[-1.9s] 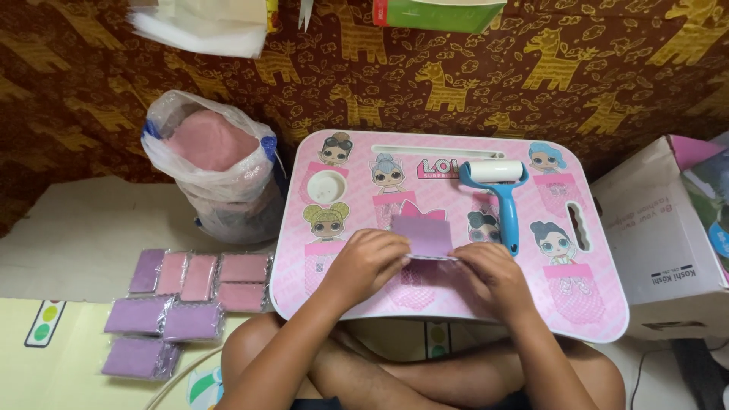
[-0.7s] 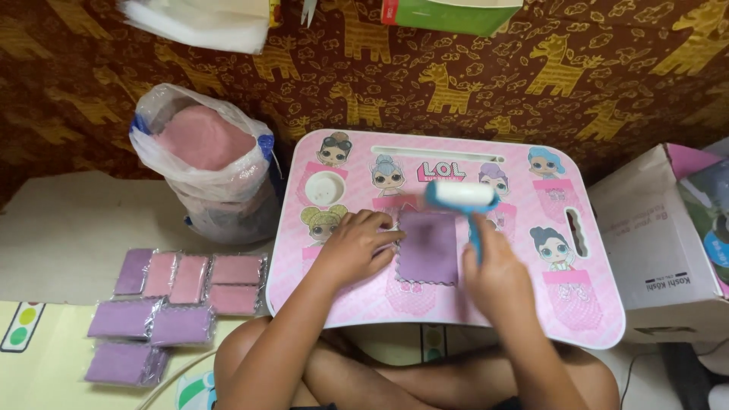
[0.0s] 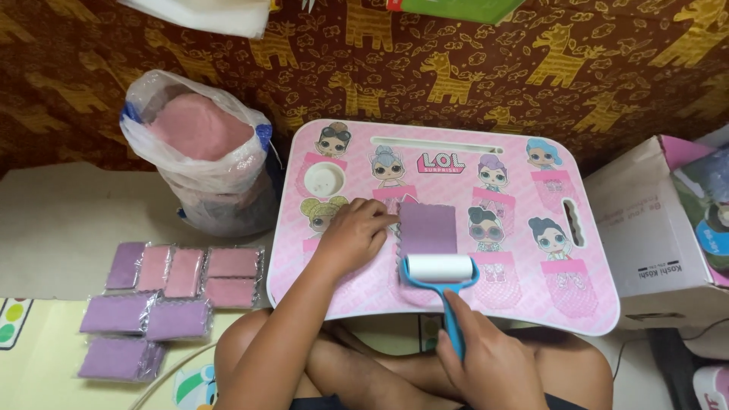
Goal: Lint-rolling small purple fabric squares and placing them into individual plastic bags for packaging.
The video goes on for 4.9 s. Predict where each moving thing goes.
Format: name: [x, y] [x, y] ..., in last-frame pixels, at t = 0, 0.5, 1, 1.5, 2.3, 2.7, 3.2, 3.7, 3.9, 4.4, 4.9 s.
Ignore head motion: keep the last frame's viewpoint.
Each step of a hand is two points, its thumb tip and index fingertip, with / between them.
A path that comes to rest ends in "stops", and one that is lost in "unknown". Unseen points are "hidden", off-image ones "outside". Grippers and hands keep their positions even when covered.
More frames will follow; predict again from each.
purple fabric square with zigzag edges: [428, 232] [416, 247] [427, 232] [421, 242] [414, 244] [426, 238] [422, 228] stops
blue-handled lint roller: [442, 286] [427, 232] [452, 277] [445, 226] [426, 222] [435, 296] [477, 215] [502, 198] stops
left hand: [382, 228]/[398, 221] [373, 222]/[385, 210] [379, 225]/[395, 213] [377, 225]/[392, 213] [373, 222]/[385, 203] [378, 223]/[393, 212] [390, 237]/[397, 221] [401, 271]/[396, 243] [396, 276]/[396, 251] [394, 269]/[392, 259] [397, 254]/[392, 255]
right hand: [443, 337]/[450, 289] [422, 274]/[431, 234] [453, 330]/[461, 282] [440, 265]/[449, 230] [423, 260]/[429, 224] [438, 346]/[441, 297] [477, 256]/[482, 223] [487, 226]/[518, 204] [435, 267]/[439, 253] stops

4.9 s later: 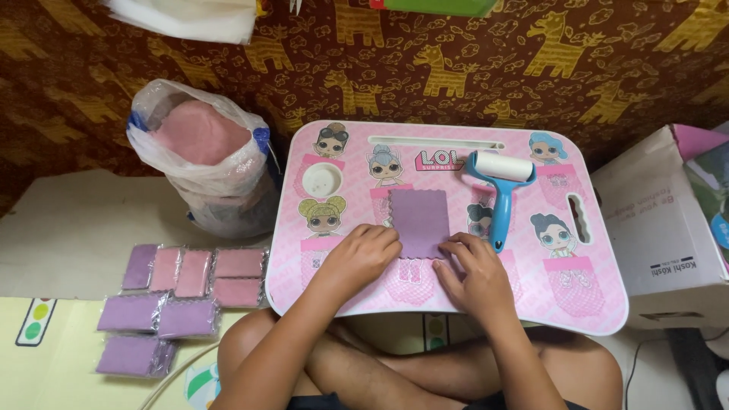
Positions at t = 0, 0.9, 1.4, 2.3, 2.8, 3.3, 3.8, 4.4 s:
blue-handled lint roller: [502, 188] [502, 188] [502, 188] [502, 188] [502, 188] [466, 181] [488, 228] [429, 219]
left hand: [396, 250]/[392, 251] [390, 270]/[395, 256] [404, 235]/[398, 224] [404, 230]/[405, 216] [401, 226]/[402, 217] [392, 226]/[400, 221] [392, 225]/[404, 221] [379, 207]/[386, 196]
right hand: [437, 261]/[441, 246] [451, 267]/[438, 257] [449, 237]/[450, 232] [449, 228]/[448, 217] [471, 219]/[479, 202] [496, 209]/[491, 181] [537, 245]/[507, 229] [472, 236]/[443, 218]

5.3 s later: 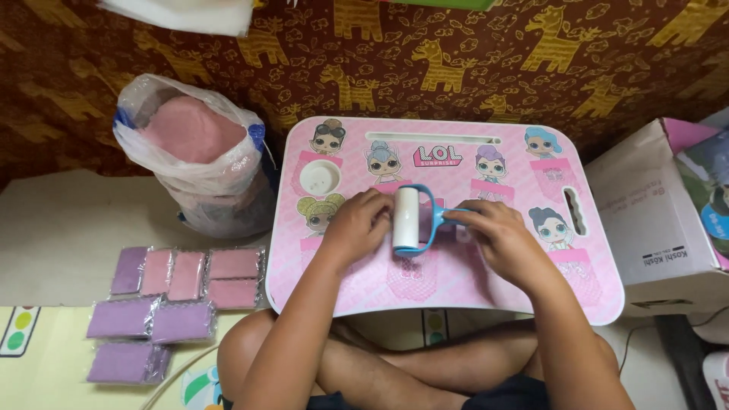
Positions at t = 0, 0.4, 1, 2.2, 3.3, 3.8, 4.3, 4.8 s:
purple fabric square with zigzag edges: [425, 222] [423, 226] [438, 225] [423, 221] [433, 238] [443, 238] [434, 240] [415, 243]
blue-handled lint roller: [431, 218] [486, 227] [447, 220] [488, 183] [483, 180] [451, 234] [441, 236] [462, 238]
left hand: [385, 217]/[392, 212] [398, 233]/[399, 223] [394, 225]/[401, 216] [406, 230]/[407, 216] [408, 245]/[410, 230] [404, 241]/[407, 225] [399, 243]/[402, 227] [392, 228]/[399, 217]
right hand: [472, 232]/[445, 217] [531, 243]/[499, 225] [492, 238]/[462, 220] [436, 241]/[435, 212] [494, 216]/[506, 190] [500, 251]/[481, 228] [499, 260]/[469, 233] [519, 262]/[489, 231]

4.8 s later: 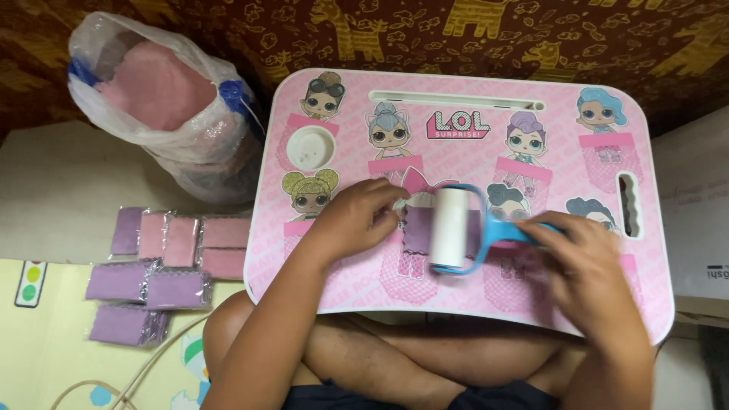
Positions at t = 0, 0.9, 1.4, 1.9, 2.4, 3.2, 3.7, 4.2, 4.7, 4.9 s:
purple fabric square with zigzag edges: [424, 231] [436, 231] [441, 231] [434, 232] [437, 230] [443, 232] stops
blue-handled lint roller: [482, 230] [444, 227] [528, 234] [440, 230] [521, 237] [521, 160] [529, 142] outside outside outside
left hand: [397, 212]/[407, 198] [387, 200]/[399, 190] [408, 225]/[407, 208] [380, 198]/[395, 183] [409, 225]/[412, 208] [408, 240]/[416, 216] [406, 241]/[415, 218] [413, 238]/[423, 213] stops
right hand: [551, 263]/[518, 225] [496, 253]/[477, 223] [588, 264]/[569, 235] [500, 242]/[476, 222] [586, 266]/[561, 236] [541, 208]/[559, 176] [543, 194]/[563, 164] [583, 22]/outside outside outside

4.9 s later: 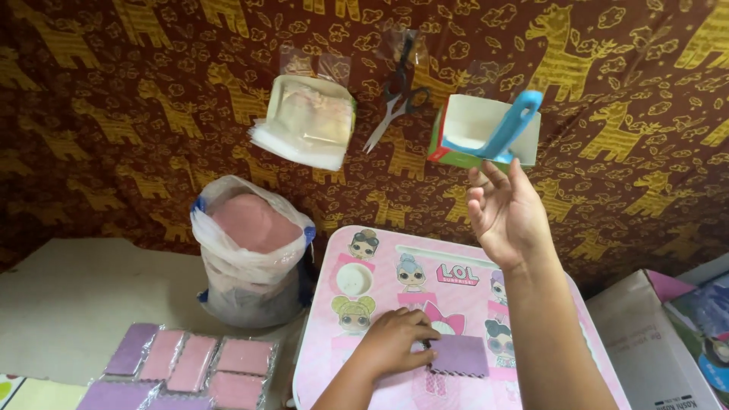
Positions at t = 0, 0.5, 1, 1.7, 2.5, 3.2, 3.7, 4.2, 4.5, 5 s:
purple fabric square with zigzag edges: [459, 355] [461, 356] [461, 355] [459, 359] [464, 357] [459, 361] [501, 342] [479, 297] stops
small clear plastic bag: hidden hidden hidden [335, 142] [415, 365] [425, 389] [427, 386] [449, 360] [452, 359] [447, 362]
left hand: [435, 355]/[439, 338] [437, 355]/[442, 339] [437, 355]/[443, 338] [435, 352]/[442, 331] [423, 337]/[424, 324] [412, 352]/[424, 318] [414, 354]/[433, 321] [447, 337]/[451, 318] stops
right hand: [514, 158]/[481, 161] [382, 172]/[382, 158] [312, 157]/[315, 134] [372, 164]/[369, 160] outside/[427, 385] [470, 377]/[472, 328] [514, 352]/[516, 317] [486, 307]/[502, 280] stops

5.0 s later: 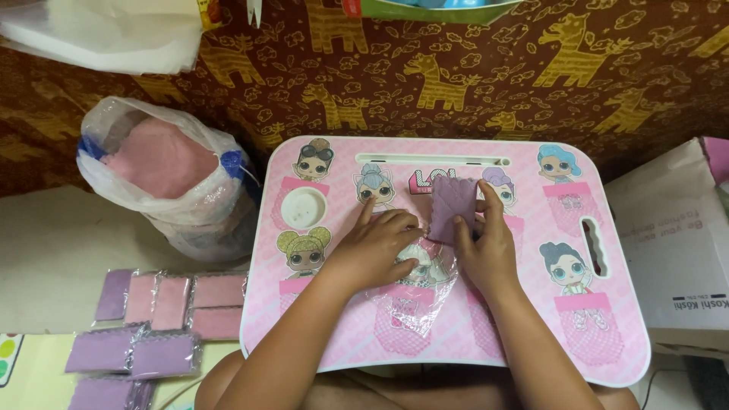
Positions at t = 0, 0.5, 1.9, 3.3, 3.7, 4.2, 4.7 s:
purple fabric square with zigzag edges: [452, 210] [451, 209] [437, 229] [429, 226] [436, 227] [433, 229] [426, 241]
small clear plastic bag: [417, 287] [416, 289] [406, 294] [401, 259] [406, 257] [406, 258] [413, 274]
left hand: [412, 263]/[418, 236] [411, 263]/[419, 239] [419, 269]/[417, 243] [399, 238]/[400, 207] [399, 234]/[410, 214] [400, 231]/[410, 206] [417, 254]/[426, 248]
right hand: [459, 222]/[482, 182] [459, 221]/[481, 183] [452, 235]/[453, 197] [433, 248]/[432, 222] [437, 242]/[433, 227] [439, 244]/[431, 233] [442, 242]/[440, 223]

